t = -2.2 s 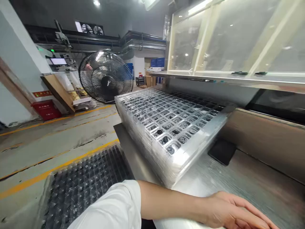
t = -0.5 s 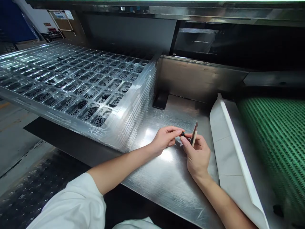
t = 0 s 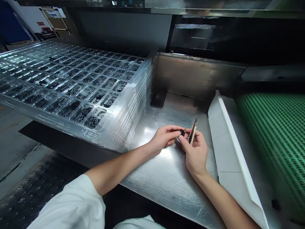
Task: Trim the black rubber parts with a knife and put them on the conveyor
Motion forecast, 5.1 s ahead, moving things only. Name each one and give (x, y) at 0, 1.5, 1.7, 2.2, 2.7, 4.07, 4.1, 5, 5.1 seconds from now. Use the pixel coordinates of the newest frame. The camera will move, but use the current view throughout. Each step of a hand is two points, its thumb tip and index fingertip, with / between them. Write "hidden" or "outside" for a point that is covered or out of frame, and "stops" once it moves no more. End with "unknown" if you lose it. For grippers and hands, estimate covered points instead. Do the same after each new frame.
small knife with pale handle: (193, 131) (195, 135) (188, 134) (186, 135) (186, 136) (196, 139) (196, 138) (192, 144) (191, 147)
small black rubber part: (182, 133) (183, 127) (184, 128) (184, 129) (184, 129) (186, 132) (186, 133) (174, 128) (173, 128)
left hand: (185, 133)/(184, 130) (186, 129)/(188, 124) (187, 131)/(188, 125) (188, 132)/(188, 128) (189, 133)/(188, 129) (190, 136)/(190, 132) (190, 136)/(191, 133) (177, 125)/(178, 128) (176, 123)/(176, 127)
right hand: (180, 136)/(186, 131) (198, 135)/(182, 137) (191, 135)/(181, 140) (188, 136)/(180, 142) (188, 136)/(181, 142) (188, 135)/(185, 141) (189, 135)/(185, 142) (183, 138)/(182, 138) (180, 140)/(179, 140)

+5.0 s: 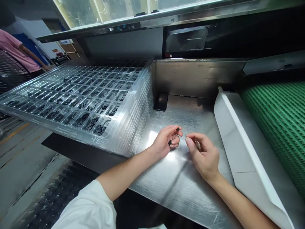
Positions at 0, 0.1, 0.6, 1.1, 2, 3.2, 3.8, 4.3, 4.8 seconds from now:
small knife with pale handle: (198, 145) (197, 148) (186, 153) (180, 151) (202, 143) (207, 144) (204, 143) (207, 140) (209, 137)
small black rubber part: (178, 130) (176, 130) (172, 128) (174, 130) hidden hidden hidden hidden hidden
small black rubber part: (170, 142) (170, 142) (170, 141) (171, 141) (187, 136) (188, 134) stops
left hand: (180, 126)/(182, 129) (179, 125)/(180, 129) (171, 123)/(173, 127) (175, 125)/(176, 130) (188, 132)/(192, 131) (188, 133)/(190, 131) (191, 133)/(188, 132) (184, 129)/(188, 131) (188, 135)/(194, 130)
right hand: (188, 139)/(187, 139) (185, 141)/(184, 141) (176, 146)/(174, 142) (177, 146)/(172, 142) (192, 134)/(188, 139) (193, 135)/(192, 132) (190, 136)/(187, 131) unknown

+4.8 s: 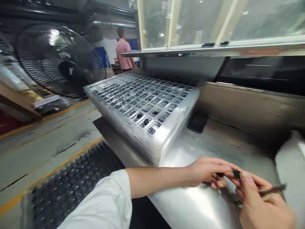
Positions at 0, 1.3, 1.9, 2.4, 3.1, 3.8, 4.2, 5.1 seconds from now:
small knife with pale handle: (272, 191) (258, 189) (235, 173) (235, 174) (233, 172) (232, 172) (234, 171) (254, 177)
small black rubber part: (237, 174) (235, 171) (234, 165) stops
left hand: (238, 174)/(245, 172) (245, 176)/(239, 171) (242, 168)/(237, 165) (240, 166)/(236, 162) (240, 166)/(236, 161) (240, 166)/(235, 160) (240, 166)/(236, 162) (240, 166)/(239, 163)
right hand: (240, 171)/(237, 174) (240, 173)/(233, 179) (239, 175)/(228, 179) (235, 175)/(226, 180) (235, 174)/(226, 180) (234, 174)/(225, 180) (235, 174)/(226, 180) (261, 181)/(240, 180)

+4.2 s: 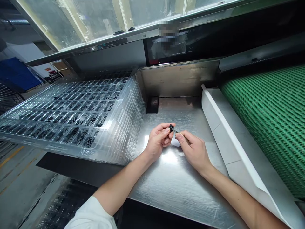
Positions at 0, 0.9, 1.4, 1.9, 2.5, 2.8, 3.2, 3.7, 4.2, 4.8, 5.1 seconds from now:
small knife with pale handle: (177, 132) (185, 130) (189, 136) (188, 135) (188, 136) (187, 136) stops
small black rubber part: (172, 128) (171, 128) (177, 133) stops
left hand: (173, 129)/(175, 125) (173, 129)/(176, 125) (177, 133)/(181, 131) stops
right hand: (177, 134)/(176, 141) (186, 131)/(181, 137) (180, 133)/(180, 141) (180, 134)/(180, 140) (181, 134)/(179, 139) (180, 135)/(178, 137) (179, 136)/(178, 137) stops

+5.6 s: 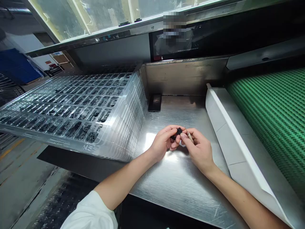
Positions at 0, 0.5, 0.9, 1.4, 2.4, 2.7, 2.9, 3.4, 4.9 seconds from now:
small knife with pale handle: (190, 137) (189, 136) (189, 136) (189, 136) (188, 137) (188, 138) (188, 138) (187, 138) (178, 145)
small black rubber part: (179, 131) (180, 131) (179, 131) (179, 132) (176, 130) (170, 129) (169, 128) (169, 131) (169, 133)
left hand: (179, 129)/(183, 129) (180, 129)/(183, 129) (181, 128)/(183, 130) (182, 128)/(183, 130) (179, 129)/(179, 129) (173, 128)/(173, 127) (170, 128)/(172, 126) (169, 126)/(173, 128) (164, 122)/(174, 126)
right hand: (181, 133)/(181, 137) (181, 133)/(181, 137) (181, 133)/(180, 138) (181, 133)/(180, 137) (180, 133)/(179, 136) (180, 135)/(178, 135) (180, 135)/(178, 135) (179, 136)/(178, 136) (175, 145)/(170, 139)

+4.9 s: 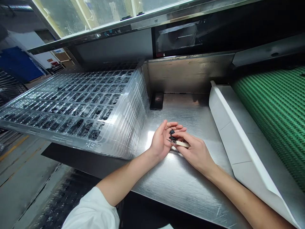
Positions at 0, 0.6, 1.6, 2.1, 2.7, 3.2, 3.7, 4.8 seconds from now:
small knife with pale handle: (181, 144) (186, 138) (193, 138) (190, 139) (182, 142) (185, 142) (184, 144) hidden
left hand: (166, 120)/(176, 124) (175, 123)/(184, 128) (172, 125)/(179, 129) (172, 125)/(179, 131) (165, 123)/(177, 128) (173, 127)/(184, 127) (168, 124)/(181, 125) unknown
right hand: (178, 143)/(172, 137) (182, 137)/(177, 133) (184, 133)/(182, 134) (181, 135)/(179, 135) (182, 141)/(174, 136) (179, 137)/(175, 133) (178, 138)/(175, 135) unknown

